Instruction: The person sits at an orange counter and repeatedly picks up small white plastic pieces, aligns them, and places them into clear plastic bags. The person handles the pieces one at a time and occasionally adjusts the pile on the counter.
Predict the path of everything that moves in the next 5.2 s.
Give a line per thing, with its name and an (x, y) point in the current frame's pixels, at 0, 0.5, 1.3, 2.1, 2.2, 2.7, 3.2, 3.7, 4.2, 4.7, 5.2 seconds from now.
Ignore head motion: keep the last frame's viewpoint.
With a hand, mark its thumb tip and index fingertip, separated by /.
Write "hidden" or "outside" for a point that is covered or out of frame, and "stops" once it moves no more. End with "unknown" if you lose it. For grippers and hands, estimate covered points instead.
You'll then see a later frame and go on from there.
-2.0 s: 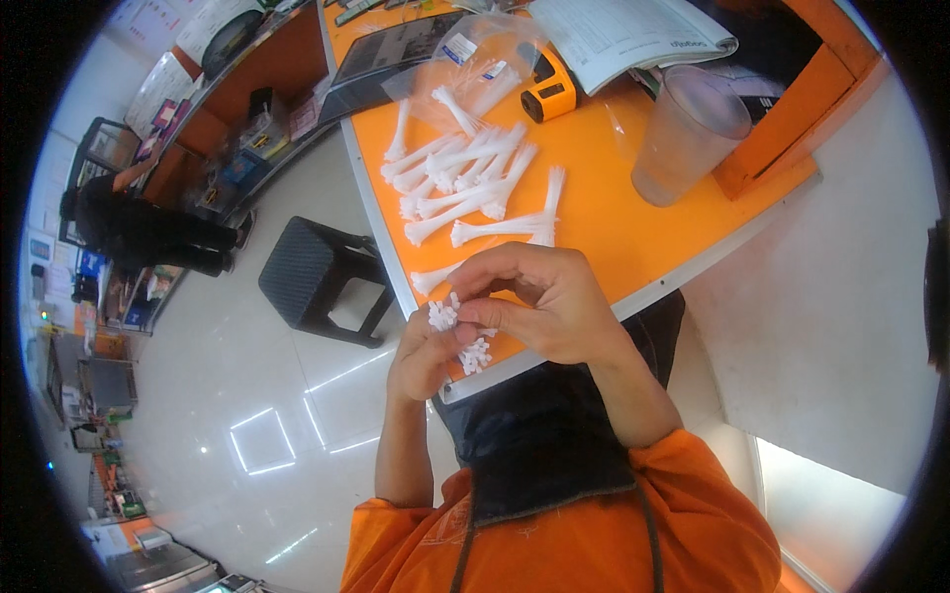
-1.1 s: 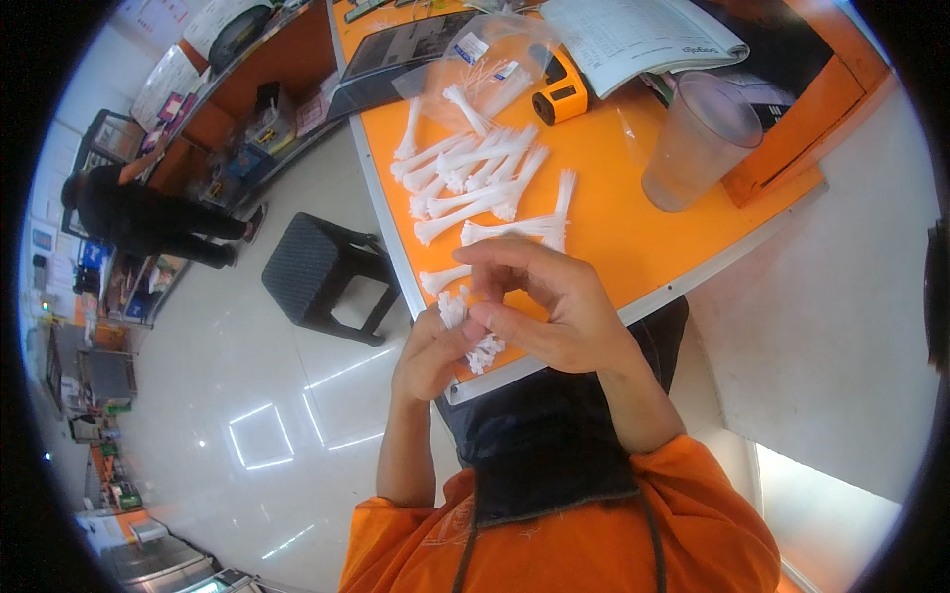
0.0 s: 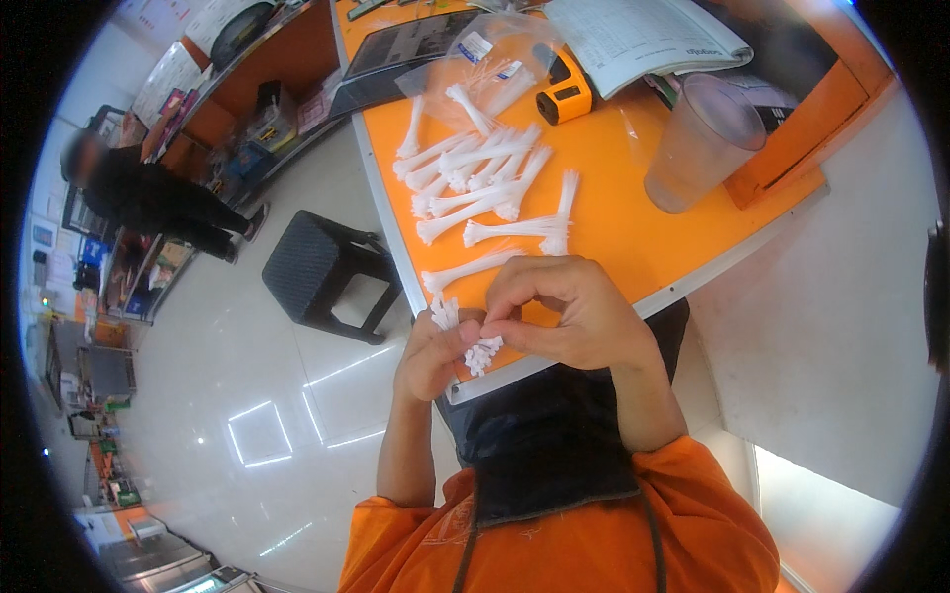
bundle of white cable ties: (465, 335) (482, 334) (478, 334) (484, 340) (483, 340) (474, 337) (488, 338) (483, 342) (485, 347) stops
left hand: (463, 318)/(490, 308) (484, 319)/(508, 318) (476, 320)/(509, 307) (486, 326)/(511, 321) (484, 327)/(509, 322) (471, 321)/(501, 299) (486, 314)/(509, 346) (478, 323)/(510, 315) (485, 321)/(512, 317) (483, 321)/(515, 313) (491, 320)/(516, 321)
right hand: (501, 336)/(499, 324) (492, 318)/(480, 298) (499, 323)/(490, 306) (488, 320)/(483, 292) (487, 317)/(483, 287) (502, 332)/(500, 320) (493, 315)/(485, 296) (497, 328)/(495, 316) (486, 320)/(472, 279) (502, 328)/(493, 315) (487, 321)/(468, 307)

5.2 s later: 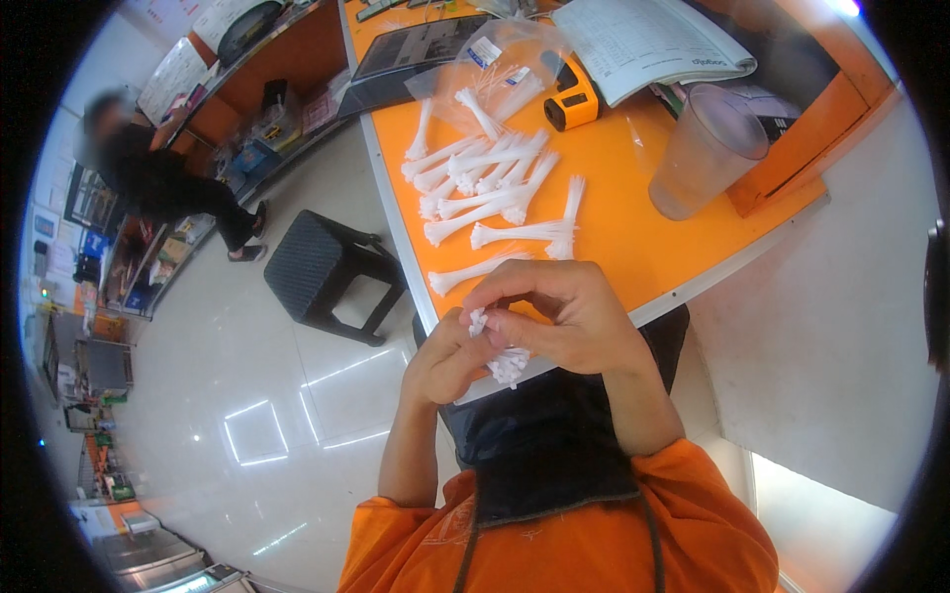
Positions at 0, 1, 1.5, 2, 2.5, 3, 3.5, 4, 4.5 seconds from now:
bundle of white cable ties: (497, 351) (499, 351) (504, 351) (501, 355) (502, 355) (506, 358) (504, 353) (513, 364) (516, 356)
left hand: (499, 321)/(522, 323) (489, 320)/(514, 350) (495, 320)/(512, 353) (487, 319)/(514, 346) (489, 322)/(516, 340) (495, 328)/(516, 350) (493, 315)/(521, 339) (504, 329)/(514, 361) (499, 323)/(510, 363)
right hand: (495, 321)/(477, 308) (511, 324)/(491, 288) (491, 315)/(481, 287) (503, 325)/(490, 283) (494, 325)/(476, 293) (499, 323)/(491, 310) (515, 320)/(509, 303) (513, 327)/(506, 317) (522, 293)/(517, 279)

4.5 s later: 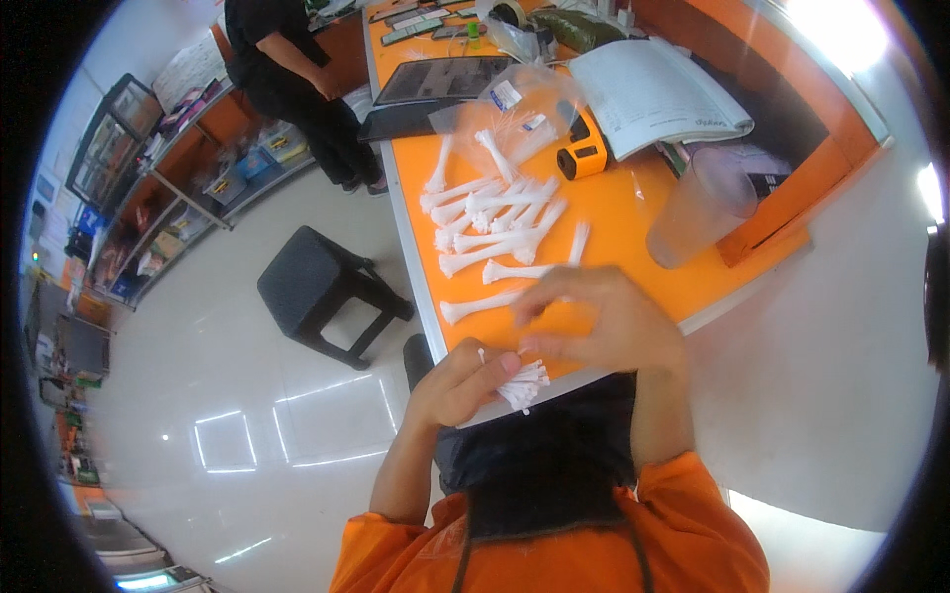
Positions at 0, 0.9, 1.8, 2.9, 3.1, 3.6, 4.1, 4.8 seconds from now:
bundle of white cable ties: (520, 384) (538, 367) (537, 357) (519, 347) (524, 348) (528, 339) (536, 337) (535, 326)
left hand: (508, 352)/(512, 391) (527, 346)/(523, 377) (525, 337)/(525, 366) (508, 315)/(533, 347) (518, 320)/(532, 353) (518, 322)/(526, 353) (521, 326)/(526, 355) (522, 319)/(525, 344)
right hand: (534, 326)/(530, 313) (545, 112)/(545, 104) (527, 136)/(527, 125) (545, 324)/(543, 315) (542, 325)/(535, 313) (552, 318)/(541, 304) (559, 306)/(538, 290) (527, 114)/(531, 114)

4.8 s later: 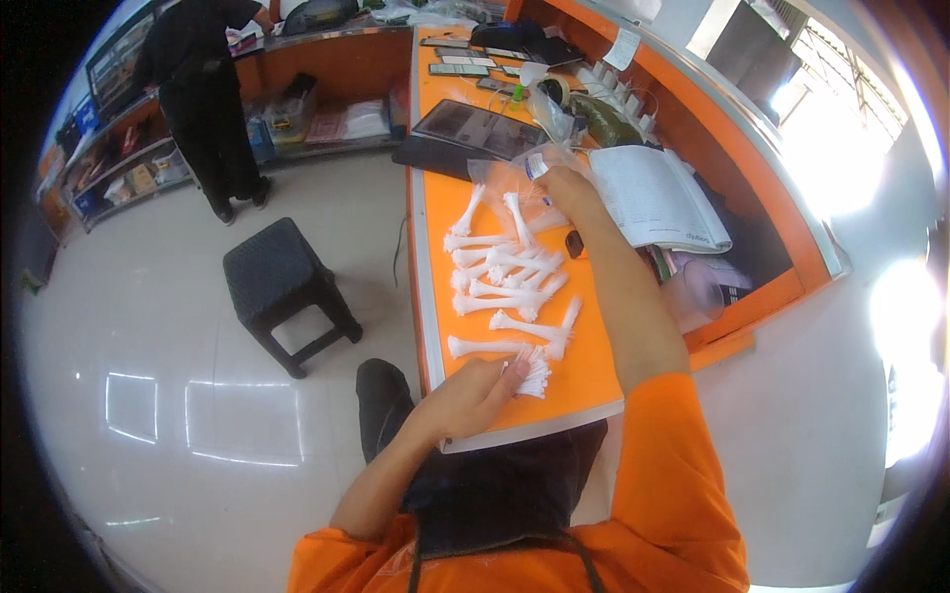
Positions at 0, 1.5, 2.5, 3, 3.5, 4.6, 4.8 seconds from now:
bundle of white cable ties: (528, 374) (533, 374) (520, 362) (487, 295) (503, 295) (537, 339) (536, 342)
left hand: (524, 364)/(511, 388) (524, 364)/(512, 385) (519, 352)/(511, 382) (476, 291)/(492, 309) (491, 287)/(509, 318) (536, 352)/(533, 345) (533, 356)/(531, 350)
right hand: (543, 187)/(545, 188) (554, 196)/(559, 190) (577, 189)/(576, 188) (574, 345)/(567, 338) (539, 329)/(526, 311) (530, 314)/(535, 327) (528, 317)/(536, 331)

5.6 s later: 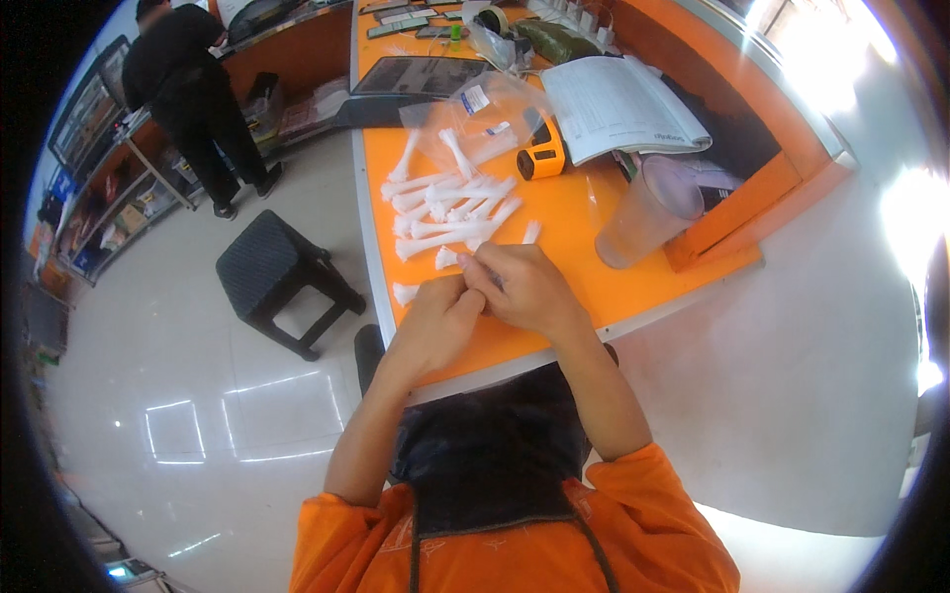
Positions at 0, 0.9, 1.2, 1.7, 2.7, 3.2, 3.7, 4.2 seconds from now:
bundle of white cable ties: (481, 286) (467, 330) (468, 325) (471, 315) (520, 320) (517, 316) (505, 327) (475, 334)
left hand: (473, 296)/(474, 303) (470, 334)/(452, 335) (470, 348)/(446, 342) (460, 316)/(449, 305) (435, 315)/(442, 315) (439, 317)/(444, 318) (451, 327)/(457, 288) (426, 299)/(472, 297)
right hand: (464, 263)/(485, 275) (476, 330)/(479, 318) (445, 363)/(441, 269) (442, 317)/(444, 308) (474, 300)/(492, 328) (483, 297)/(497, 333) (554, 234)/(543, 297) (501, 294)/(477, 323)

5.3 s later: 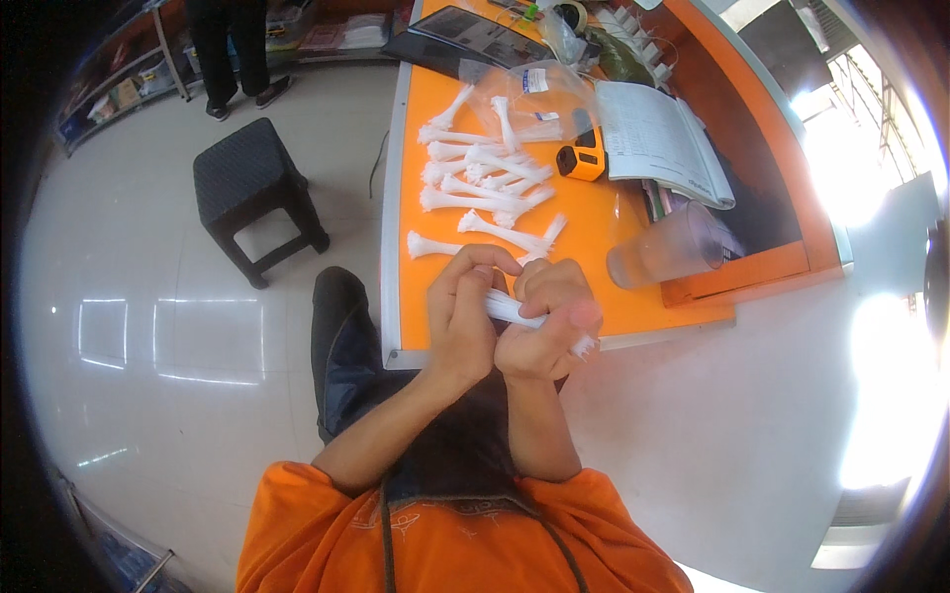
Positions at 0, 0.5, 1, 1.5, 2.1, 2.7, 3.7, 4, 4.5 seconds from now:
bundle of white cable ties: (527, 316) (537, 305) (524, 309) (530, 314) (532, 311) (534, 304) (497, 296) hidden hidden
left hand: (477, 262)/(510, 271) (496, 266)/(515, 302) (470, 240)/(509, 294) (509, 274)/(512, 308) (514, 304)/(509, 283) (489, 262)/(510, 298) (489, 263)/(467, 293) (481, 290)/(454, 307) (481, 322)/(459, 318)
right hand: (579, 302)/(529, 306) (610, 282)/(552, 297) (579, 298)/(531, 304) (571, 284)/(535, 305) (569, 288)/(543, 302) (597, 281)/(555, 301) (505, 316)/(506, 302) (478, 326)/(481, 335) (490, 325)/(496, 363)

